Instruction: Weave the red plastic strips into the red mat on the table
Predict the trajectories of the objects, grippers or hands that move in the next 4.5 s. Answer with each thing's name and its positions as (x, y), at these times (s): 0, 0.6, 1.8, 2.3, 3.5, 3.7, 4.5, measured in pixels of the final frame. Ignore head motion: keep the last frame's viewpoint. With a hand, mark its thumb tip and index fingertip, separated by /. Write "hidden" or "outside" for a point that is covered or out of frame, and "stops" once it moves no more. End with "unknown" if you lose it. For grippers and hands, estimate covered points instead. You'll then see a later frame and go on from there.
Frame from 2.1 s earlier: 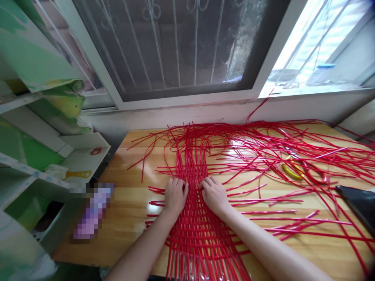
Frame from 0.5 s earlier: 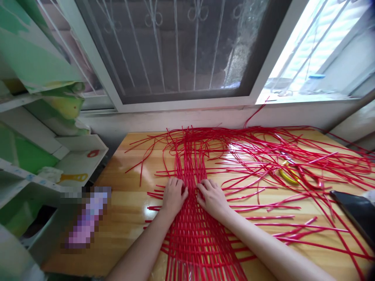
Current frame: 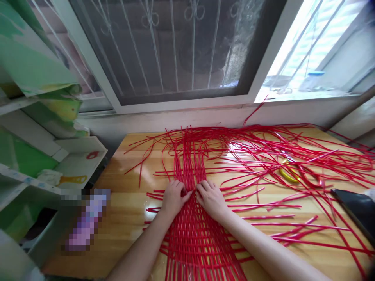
left hand: (189, 191)/(184, 193) (190, 181)/(184, 173) (191, 190)/(185, 186) (192, 187)/(183, 176) (188, 186)/(183, 180) (188, 186)/(183, 180) (184, 188)/(184, 176)
right hand: (198, 191)/(197, 191) (196, 180)/(194, 172) (198, 190)/(196, 186) (197, 183)/(194, 175) (201, 186)/(196, 179) stops

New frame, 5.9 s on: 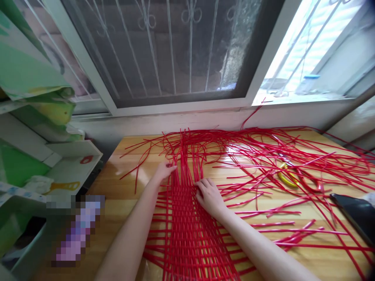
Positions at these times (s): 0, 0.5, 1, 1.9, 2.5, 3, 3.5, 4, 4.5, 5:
red woven mat: (190, 229) (191, 221) (188, 219) (191, 224) (191, 220) stops
long red plastic strip: hidden hidden hidden (242, 169) (227, 172) (228, 173) (228, 174) (299, 121) (238, 154) (258, 150)
left hand: (177, 166)/(175, 167) (189, 146)/(187, 150) (177, 136)/(179, 142) (199, 188)/(198, 181) (202, 189)/(201, 178) stops
right hand: (199, 191)/(195, 186) (199, 192)/(194, 186) (198, 192)/(193, 186) (229, 178)/(222, 173) (208, 176)/(206, 175) (210, 179)/(209, 181) (207, 180)/(205, 180) (295, 116)/(294, 109) (224, 160)/(223, 158) (251, 154)/(251, 151)

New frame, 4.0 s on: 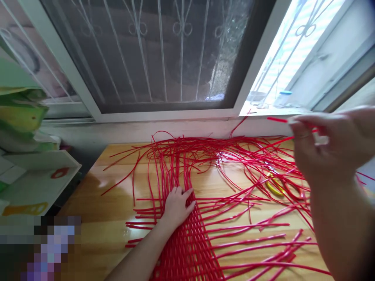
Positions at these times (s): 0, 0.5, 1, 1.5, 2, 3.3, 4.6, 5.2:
long red plastic strip: (290, 138) (229, 165) (246, 160) (255, 124) (208, 167) (211, 180) (210, 180) (207, 174)
right hand: (288, 134)/(286, 127) (216, 171)/(214, 169) (240, 164)/(240, 160) (257, 127)/(253, 122) (204, 175)/(194, 170) (207, 186)/(203, 187) (206, 184)/(203, 185) (205, 179)/(201, 172)

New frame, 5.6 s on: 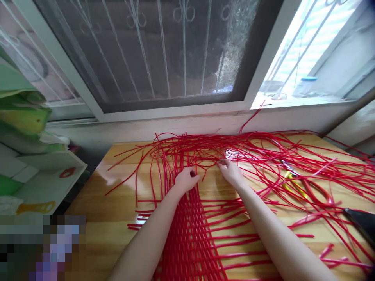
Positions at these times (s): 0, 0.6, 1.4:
long red plastic strip: (219, 163) (211, 180) (211, 180)
left hand: (198, 176)/(196, 176) (194, 191)/(198, 185) (194, 189)/(196, 183)
right hand: (220, 164)/(218, 163) (203, 192)/(202, 195) (208, 196)/(200, 189)

